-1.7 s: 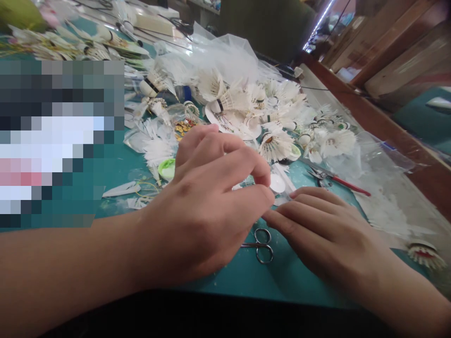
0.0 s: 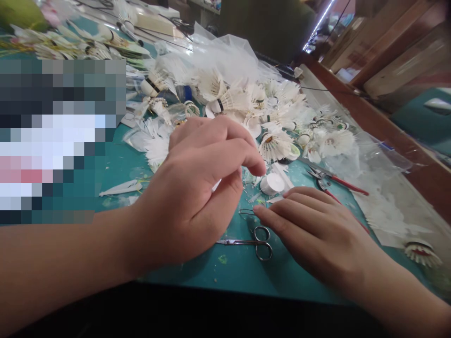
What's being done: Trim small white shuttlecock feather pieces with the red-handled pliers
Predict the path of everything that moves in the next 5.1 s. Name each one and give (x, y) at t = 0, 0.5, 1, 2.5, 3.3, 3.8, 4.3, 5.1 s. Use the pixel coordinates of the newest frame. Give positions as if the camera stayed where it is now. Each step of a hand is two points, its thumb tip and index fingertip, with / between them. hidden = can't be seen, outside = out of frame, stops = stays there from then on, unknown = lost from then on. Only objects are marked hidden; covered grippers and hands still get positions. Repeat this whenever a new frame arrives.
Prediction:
thin wire: (247, 212) (248, 213) (248, 214) (249, 213) (267, 216) (282, 217) (272, 203) hidden
left hand: (229, 164)/(263, 184) (231, 166)/(262, 185) (234, 167)/(260, 189) (239, 172)/(261, 194) (259, 208)/(263, 215) (257, 203)/(269, 223) (255, 194)/(266, 214) (242, 192)/(261, 207)

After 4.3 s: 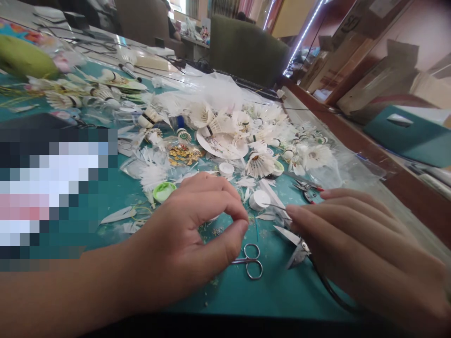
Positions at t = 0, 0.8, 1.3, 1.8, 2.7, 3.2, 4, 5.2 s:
red-handled pliers: (312, 191) (312, 191) (320, 200) (319, 200) (325, 193) (372, 175) (299, 236) (287, 242)
left hand: (238, 216)/(247, 234) (228, 214)/(243, 228) (231, 212)/(244, 230) (231, 213)/(244, 229) (237, 214)/(249, 222) (238, 213)/(251, 221) (241, 222)/(254, 228) (229, 227)/(236, 241)

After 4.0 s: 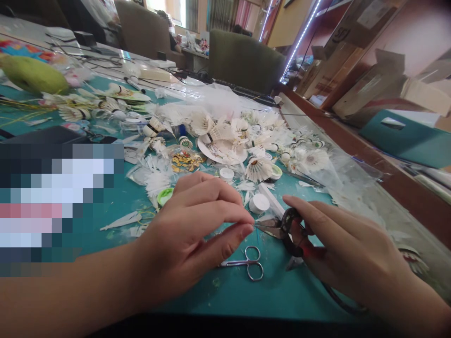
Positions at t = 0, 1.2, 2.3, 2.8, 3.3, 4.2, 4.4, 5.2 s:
red-handled pliers: (296, 237) (284, 243) (279, 244) (277, 247) (276, 252) (275, 247) stops
left hand: (240, 223)/(252, 228) (230, 229)/(236, 241) (225, 233)/(230, 250) (227, 240)/(230, 255) (225, 244)/(222, 268) (224, 238)/(226, 251) (224, 239)/(224, 255) (224, 237)/(225, 255)
right hand: (300, 230)/(282, 198) (291, 232)/(275, 206) (291, 237)/(272, 210) (288, 238)/(272, 211) (288, 242)/(269, 216) (292, 240)/(271, 216) stops

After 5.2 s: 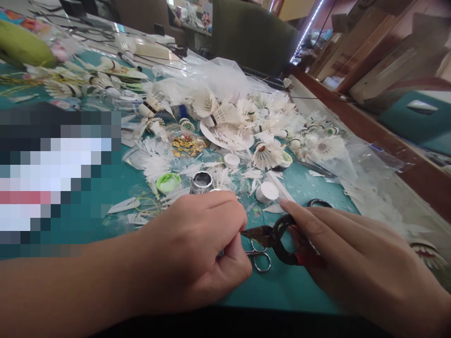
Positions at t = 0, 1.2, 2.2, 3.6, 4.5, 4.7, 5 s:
red-handled pliers: (289, 241) (299, 243) (293, 247) (299, 248) (309, 253) stops
left hand: (230, 227)/(231, 246) (229, 230)/(236, 248) (226, 237)/(227, 256) (231, 241)/(235, 258) (256, 237)/(258, 249) (259, 240)/(267, 246) (261, 240)/(279, 233)
right hand: (306, 232)/(281, 204) (304, 231)/(283, 204) (303, 236)/(281, 210) (307, 241)/(280, 211) (295, 251)/(265, 232) (291, 253)/(263, 233) (295, 252)/(265, 225)

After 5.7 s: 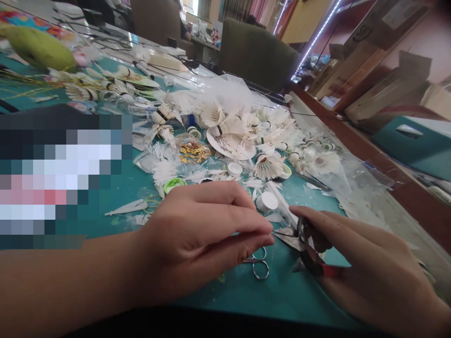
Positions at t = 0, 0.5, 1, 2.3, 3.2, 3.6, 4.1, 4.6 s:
red-handled pliers: (310, 251) (308, 247) (307, 249) (309, 258) (307, 244) (307, 245) (303, 248) (298, 246)
left hand: (266, 242)/(281, 242) (268, 239)/(277, 242) (269, 241)/(278, 239) (248, 237)/(274, 232) (256, 229)/(266, 234) (247, 224)/(255, 240) (245, 233)/(251, 246) (243, 232)/(246, 246)
right hand: (314, 238)/(291, 213) (310, 236)/(288, 208) (310, 240)/(285, 217) (298, 258)/(276, 228) (310, 231)/(294, 209) (311, 233)/(291, 211) (306, 236)/(287, 213) (298, 237)/(282, 213)

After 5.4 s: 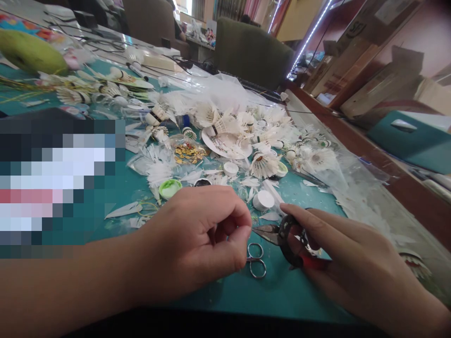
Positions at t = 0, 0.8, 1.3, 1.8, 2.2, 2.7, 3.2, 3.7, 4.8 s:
red-handled pliers: (293, 243) (291, 244) (283, 251) (288, 254) (305, 241) (298, 238) (296, 238) (295, 237) (298, 244)
left hand: (238, 229)/(241, 243) (233, 230)/(236, 245) (226, 239)/(217, 260) (230, 252)/(233, 262) (241, 225)/(238, 242) (224, 229)/(221, 243) (231, 241)/(227, 255) (232, 226)/(228, 243) (263, 207)/(244, 235)
right hand: (294, 235)/(279, 209) (294, 236)/(277, 211) (292, 244)/(275, 215) (300, 243)/(280, 214) (310, 228)/(292, 206) (309, 232)/(289, 206) (308, 231)/(288, 205) (302, 228)/(284, 205) (305, 240)/(279, 213)

